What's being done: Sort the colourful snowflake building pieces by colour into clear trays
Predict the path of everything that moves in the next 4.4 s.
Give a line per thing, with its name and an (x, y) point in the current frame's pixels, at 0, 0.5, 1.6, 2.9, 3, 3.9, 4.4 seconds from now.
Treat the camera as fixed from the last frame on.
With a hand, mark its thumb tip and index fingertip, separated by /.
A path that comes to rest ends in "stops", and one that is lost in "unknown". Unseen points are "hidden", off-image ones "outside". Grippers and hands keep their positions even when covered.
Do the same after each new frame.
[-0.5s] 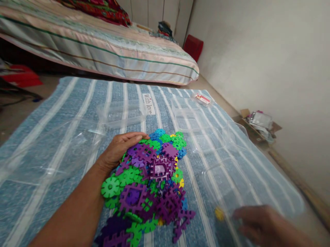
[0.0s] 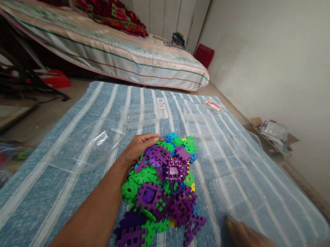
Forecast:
pile of colourful snowflake pieces: (161, 189) (161, 189) (158, 184) (157, 190) (158, 188) (164, 181) (162, 185)
left hand: (160, 139)/(163, 139) (160, 140)/(163, 139) (166, 146)/(156, 135) (161, 163)/(161, 139) (158, 176)/(156, 147) (158, 183)/(155, 153) (168, 154)/(167, 132)

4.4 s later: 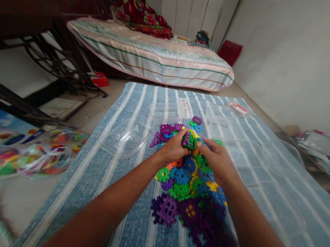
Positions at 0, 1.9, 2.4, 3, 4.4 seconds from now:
pile of colourful snowflake pieces: (188, 178) (186, 175) (185, 173) (182, 173) (181, 169)
left hand: (191, 151)/(190, 130) (182, 143)/(175, 130) (182, 155)/(183, 147) (181, 189)/(178, 159) (177, 168)/(186, 149)

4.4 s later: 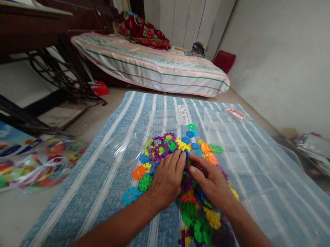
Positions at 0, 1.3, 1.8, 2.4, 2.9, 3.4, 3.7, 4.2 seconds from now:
pile of colourful snowflake pieces: (181, 178) (178, 186) (180, 175) (180, 178) (183, 178) stops
left hand: (177, 176)/(186, 156) (159, 221)/(152, 182) (178, 189)/(177, 165) (164, 175)/(158, 158) (166, 166)/(157, 154) (167, 160)/(159, 151) (171, 159)/(166, 151) (164, 144)/(162, 142)
right hand: (191, 169)/(188, 158) (205, 157)/(210, 149) (207, 182)/(212, 165) (211, 206)/(219, 186) (267, 174)/(267, 166) (278, 169)/(277, 174) (285, 174)/(284, 177) (207, 167)/(200, 162)

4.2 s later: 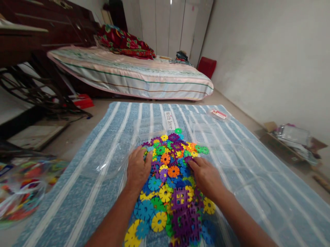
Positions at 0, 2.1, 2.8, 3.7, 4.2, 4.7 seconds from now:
purple square piece: (190, 162) hidden (251, 166) hidden hidden hidden

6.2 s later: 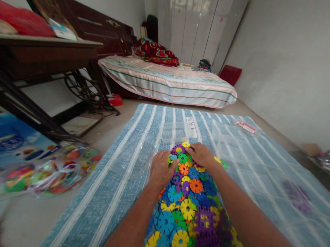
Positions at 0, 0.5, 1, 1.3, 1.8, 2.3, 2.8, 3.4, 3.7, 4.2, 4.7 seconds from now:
pile of colourful snowflake pieces: (188, 193) (188, 194) (187, 195) (188, 196) (187, 198) (191, 201) (196, 204) stops
purple square lattice piece: hidden hidden (207, 191) (207, 191) (207, 191) (207, 191) (207, 191) (212, 190) (286, 183) hidden hidden
right hand: (186, 148)/(190, 150) (180, 153)/(182, 154) (197, 157)/(199, 155) (198, 161)/(200, 165) (190, 158)/(193, 162) (204, 181)/(203, 172) (232, 233)/(226, 218) (199, 202)/(195, 200) (285, 196)/(272, 189) (269, 218)/(263, 207) (215, 224)/(212, 214)

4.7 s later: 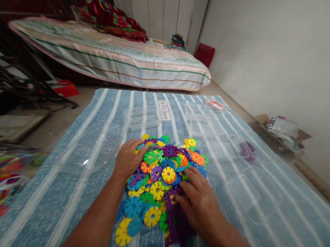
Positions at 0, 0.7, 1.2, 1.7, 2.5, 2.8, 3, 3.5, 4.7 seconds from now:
pile of colourful snowflake pieces: (161, 187) (161, 187) (163, 187) (162, 184) (160, 179) stops
empty clear plastic tray: (253, 193) (253, 193) (253, 193) (253, 193) (253, 193) (253, 193) (253, 193) (253, 193) (233, 172)
purple square lattice piece: (174, 199) (250, 149) hidden hidden hidden hidden hidden hidden hidden
right hand: (182, 195)/(180, 188) (262, 145)/(263, 147) outside/(190, 198) (180, 206)/(188, 174) (164, 205)/(174, 165) (187, 165)/(195, 149) (180, 164)/(186, 148) (185, 167)/(187, 152) (239, 159)/(227, 152)

